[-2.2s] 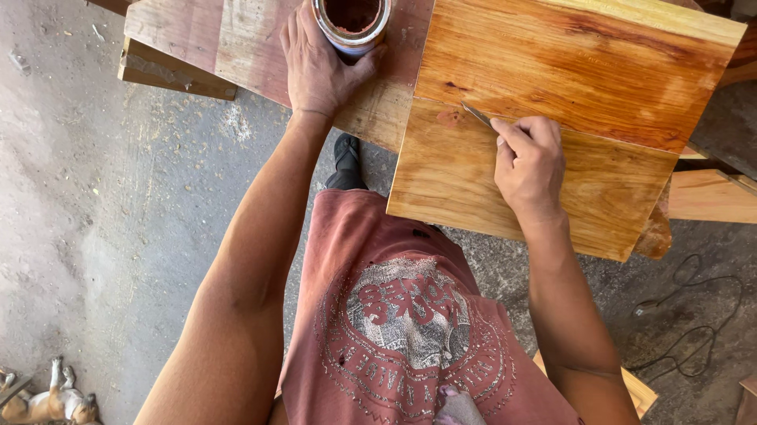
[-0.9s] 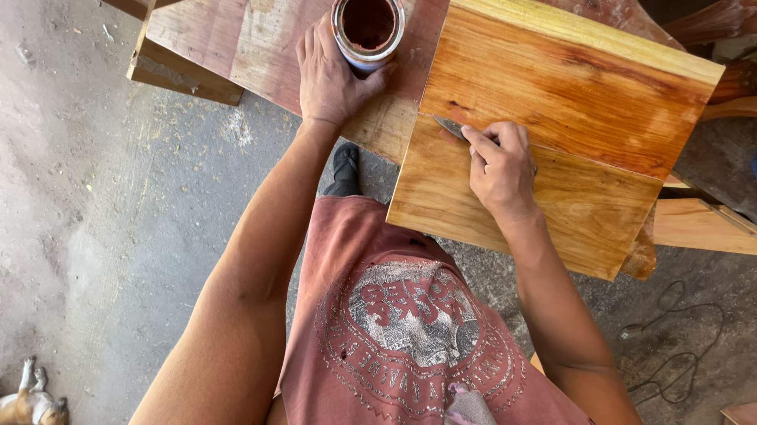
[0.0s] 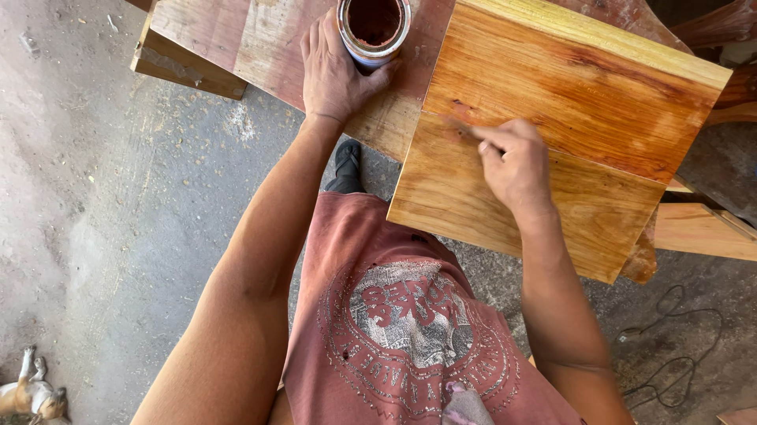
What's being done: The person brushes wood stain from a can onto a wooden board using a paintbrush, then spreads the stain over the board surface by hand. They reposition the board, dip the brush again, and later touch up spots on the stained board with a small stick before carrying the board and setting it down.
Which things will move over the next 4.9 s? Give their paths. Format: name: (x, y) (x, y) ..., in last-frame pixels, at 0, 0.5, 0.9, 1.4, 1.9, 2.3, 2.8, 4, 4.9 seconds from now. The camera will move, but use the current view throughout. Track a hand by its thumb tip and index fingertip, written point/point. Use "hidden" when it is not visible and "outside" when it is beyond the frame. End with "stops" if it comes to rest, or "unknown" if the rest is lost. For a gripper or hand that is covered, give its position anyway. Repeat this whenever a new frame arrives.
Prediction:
thin metal putty knife: (477, 135) (482, 127) (485, 147) (464, 137) (459, 125) (449, 136) (451, 151) (482, 117) (485, 127)
right hand: (478, 145)/(471, 128) (490, 141)/(486, 126) (493, 157)/(487, 141) (474, 146)/(464, 134) (471, 139)/(460, 122) (461, 145)/(453, 132) (465, 157)/(458, 147) (493, 134)/(487, 114) (493, 144)/(488, 127)

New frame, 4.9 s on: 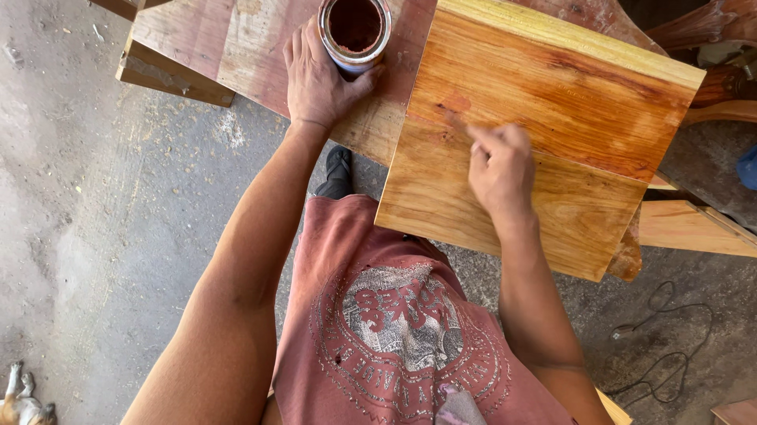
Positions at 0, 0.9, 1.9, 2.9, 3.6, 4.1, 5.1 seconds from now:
open can of reddish-brown wood filler: (354, 31) (362, 33) (364, 31) (364, 31) (368, 30) (372, 32) (379, 47)
thin metal putty knife: (466, 128) (463, 88) (454, 85) (477, 54) (469, 59) (486, 38) (478, 163)
left hand: (385, 66)/(326, 1) (390, 67)/(332, 2) (386, 67)/(332, 6) (391, 66)/(334, 2) (394, 66)/(340, 6) (397, 66)/(342, 9) (384, 95)/(346, 22)
right hand: (475, 144)/(468, 127) (473, 95)/(464, 81) (464, 88)/(454, 76) (489, 67)/(482, 49) (479, 62)/(471, 42) (495, 46)/(490, 25) (481, 184)/(484, 167)

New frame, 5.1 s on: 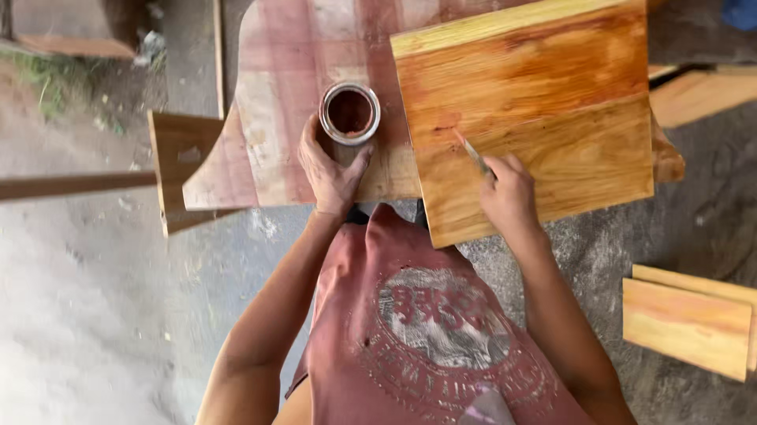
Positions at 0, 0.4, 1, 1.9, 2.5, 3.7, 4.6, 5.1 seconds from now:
open can of reddish-brown wood filler: (349, 114) (364, 116) (395, 173) (339, 55) (343, 56) (349, 55) stops
thin metal putty knife: (478, 159) (477, 197) (416, 184) (505, 105) (453, 112) (458, 77) (488, 81) (523, 63)
left hand: (371, 147)/(315, 112) (382, 147)/(339, 86) (395, 194)/(387, 135) (365, 90)/(316, 33) (366, 94)/(321, 34) stops
right hand: (490, 175)/(485, 160) (492, 224)/(493, 202) (432, 196)/(434, 188) (502, 120)/(504, 99) (468, 128)/(464, 110) (473, 92)/(472, 74) (502, 97)/(500, 77) (528, 81)/(527, 58)

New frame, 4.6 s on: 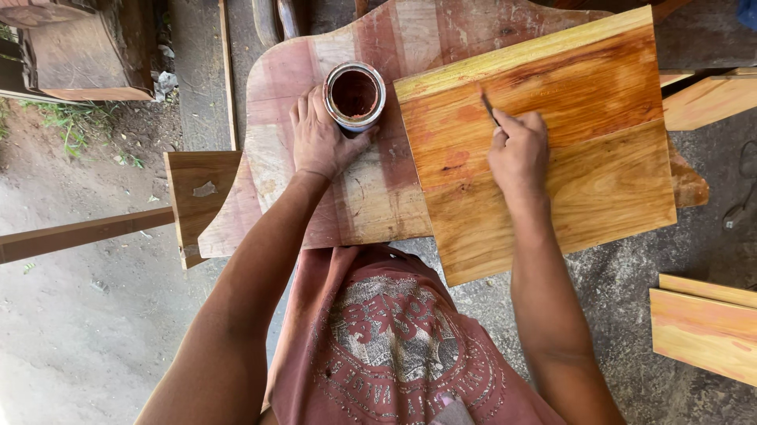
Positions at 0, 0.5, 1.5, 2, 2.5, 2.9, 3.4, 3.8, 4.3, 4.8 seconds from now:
thin metal putty knife: (492, 113) (526, 95) (525, 95) (505, 92) (530, 89) (506, 93) (488, 87) (512, 89) (459, 105) (428, 113)
right hand: (507, 128)/(504, 109) (533, 113)/(530, 91) (527, 115)/(524, 99) (509, 120)/(512, 98) (527, 109)/(532, 91) (503, 111)/(504, 93) (490, 110)/(490, 91) (508, 109)/(510, 92) (483, 116)/(476, 98) (445, 123)/(435, 108)

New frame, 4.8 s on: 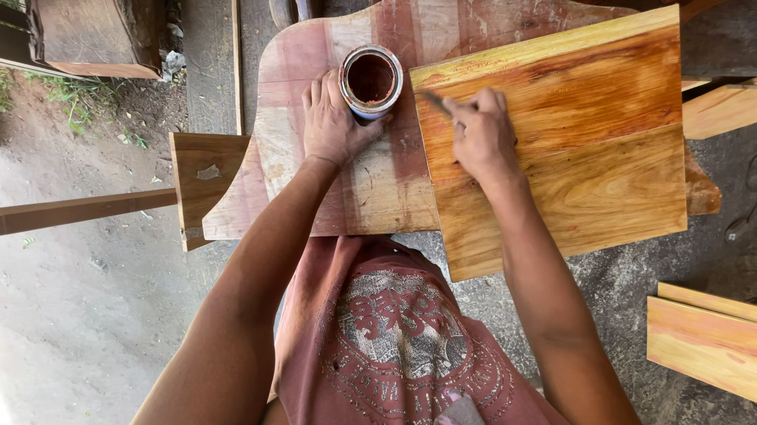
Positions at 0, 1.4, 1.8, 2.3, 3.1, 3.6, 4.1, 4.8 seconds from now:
open can of reddish-brown wood filler: (370, 83) (325, 112) (329, 110) (333, 113) (404, 209) (367, 131) (369, 104) (368, 106)
thin metal putty knife: (442, 106) (515, 278) (492, 258) (491, 259) (408, 223) (536, 206) (544, 87) (515, 84)
left hand: (387, 118)/(341, 66) (346, 154)/(307, 83) (353, 147)/(309, 78) (356, 150)/(317, 84) (393, 229)/(408, 175) (395, 157)/(343, 114) (403, 132)/(339, 106) (401, 131)/(341, 108)
right hand: (459, 117)/(450, 101) (513, 295)/(518, 286) (492, 269)/(499, 258) (492, 270)/(497, 257) (416, 232)/(421, 231) (541, 215)/(547, 209) (561, 103)/(553, 89) (536, 86)/(521, 79)

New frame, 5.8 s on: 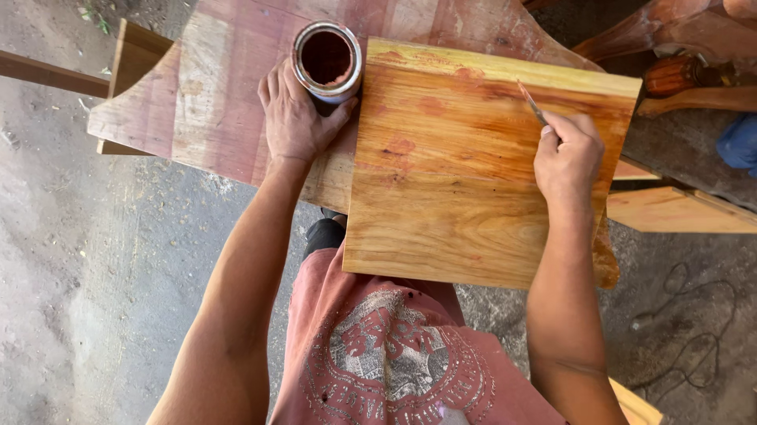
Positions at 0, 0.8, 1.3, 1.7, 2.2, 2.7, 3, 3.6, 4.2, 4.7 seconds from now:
open can of reddish-brown wood filler: (328, 65) (326, 64) (327, 61) (330, 61) (329, 32) (332, 46) (333, 43) (321, 58) stops
thin metal putty knife: (536, 110) (523, 126) (481, 120) (446, 132) (361, 37) (389, 46) (434, 78) (346, 66) stops
stained wooden board with a pale edge strip: (485, 164) (485, 164) (485, 164) (485, 164) (485, 164) (485, 164) (485, 164) (485, 164) (497, 215) (383, 292)
left hand: (354, 103)/(298, 52) (356, 104)/(296, 51) (353, 103)/(295, 52) (354, 102)/(302, 56) (357, 76)/(298, 21) (365, 75)/(301, 0) (362, 71)/(307, 2) (357, 230)/(341, 209) (414, 328)/(417, 302) outside/(240, 415)
right hand: (541, 127)/(538, 111) (534, 144)/(533, 130) (492, 137)/(487, 122) (462, 147)/(456, 134) (371, 63)/(353, 45) (387, 69)/(379, 59) (431, 98)/(421, 79) (383, 153)/(379, 122) (575, 297)/(551, 267) (491, 311)/(481, 263)

